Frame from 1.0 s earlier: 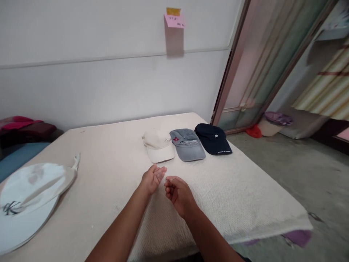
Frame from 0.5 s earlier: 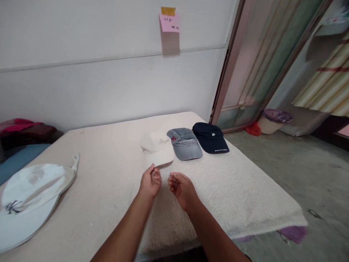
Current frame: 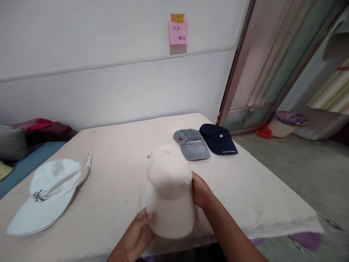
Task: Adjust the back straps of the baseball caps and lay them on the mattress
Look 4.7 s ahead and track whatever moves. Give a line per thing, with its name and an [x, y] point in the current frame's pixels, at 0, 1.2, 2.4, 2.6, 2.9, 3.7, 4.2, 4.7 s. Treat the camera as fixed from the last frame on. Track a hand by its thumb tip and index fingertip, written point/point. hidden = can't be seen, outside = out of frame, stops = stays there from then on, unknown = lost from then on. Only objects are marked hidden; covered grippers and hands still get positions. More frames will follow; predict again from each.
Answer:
beige baseball cap: [170, 189] [141, 236] [150, 241] [147, 238] [147, 238] [131, 219] [142, 214] [151, 201]
left hand: [155, 211]/[161, 203] [137, 203]/[143, 199] [149, 201]/[152, 205] [146, 200]/[151, 199] [144, 203]/[148, 200] [111, 188]/[123, 186] [122, 191]/[131, 184] [133, 205]/[138, 201]
right hand: [184, 171]/[178, 170] [156, 195]/[153, 194] [154, 189]/[156, 195] [154, 185]/[154, 193] [152, 195]/[154, 201] [155, 196]/[148, 195] [168, 172]/[168, 172] [178, 167]/[175, 164]

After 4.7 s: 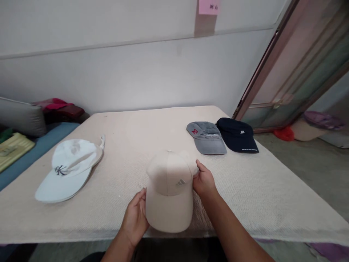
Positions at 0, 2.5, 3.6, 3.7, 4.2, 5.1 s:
beige baseball cap: [170, 189] [74, 167] stops
gray denim "Always" cap: [207, 138] [207, 138] [204, 142] [199, 149] [197, 196] [174, 213]
left hand: [148, 190]/[153, 187] [80, 199]/[75, 205] [198, 156]/[200, 157] [194, 164]/[193, 167] [186, 224]/[190, 211] [152, 180]/[152, 177]
right hand: [195, 159]/[191, 156] [188, 166]/[188, 166] [227, 165]/[227, 165] [226, 164]/[225, 165] [220, 161]/[207, 161] [184, 177]/[181, 175]

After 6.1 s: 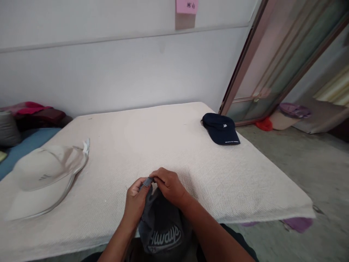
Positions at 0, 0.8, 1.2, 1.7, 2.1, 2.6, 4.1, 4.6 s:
left hand: [151, 182]/[153, 182] [153, 184]/[154, 187] [151, 183]/[153, 185] [153, 187]/[154, 189] [155, 185]/[156, 185] [153, 186]/[154, 186] [150, 187]/[150, 184] [148, 187]/[148, 185]
right hand: [156, 179]/[147, 178] [159, 182]/[158, 184] [162, 177]/[161, 179] [160, 187]/[157, 186] [162, 183]/[161, 183] [159, 184]/[154, 181] [161, 175]/[162, 176] [160, 178]/[162, 184]

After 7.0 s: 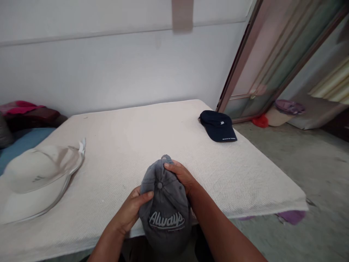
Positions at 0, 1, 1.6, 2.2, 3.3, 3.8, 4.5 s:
gray denim "Always" cap: [165, 207] [141, 183] [139, 182] [145, 197] [152, 189] [141, 169] [24, 145]
left hand: [154, 193]/[158, 185] [120, 175]/[123, 167] [109, 175]/[113, 167] [121, 178]/[127, 173] [127, 175]/[139, 171] [133, 185]/[133, 181] outside
right hand: [165, 164]/[163, 165] [167, 158]/[159, 167] [163, 168]/[158, 168] [165, 163]/[159, 164] [176, 153]/[169, 152] [180, 150]/[173, 147] [158, 163]/[158, 163]

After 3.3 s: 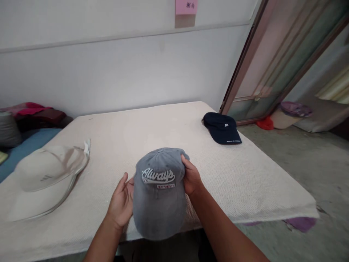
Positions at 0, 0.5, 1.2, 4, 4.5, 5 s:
gray denim "Always" cap: [160, 191] [159, 169] [41, 144] hidden [37, 179] [37, 179]
left hand: [132, 176]/[143, 172] [138, 186]/[138, 182] [11, 174]/[1, 172] unknown
right hand: [181, 155]/[173, 154] [184, 152]/[177, 149] [163, 164]/[163, 165] [158, 174]/[154, 175] unknown

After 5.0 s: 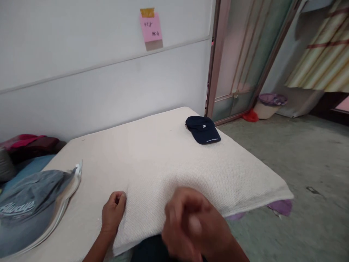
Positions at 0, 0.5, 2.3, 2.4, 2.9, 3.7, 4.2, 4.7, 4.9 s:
navy baseball cap: [203, 130] [203, 130] [106, 173] [103, 177] [99, 209] [147, 221] [148, 224] [150, 227] [149, 228]
right hand: [187, 204]/[179, 197] [217, 148]/[217, 147] [132, 184]/[138, 185] [128, 191]/[133, 192] [120, 248]/[119, 249] [146, 184]/[146, 187] [147, 188]/[144, 191] [144, 194]/[141, 194] [143, 189]/[146, 193]

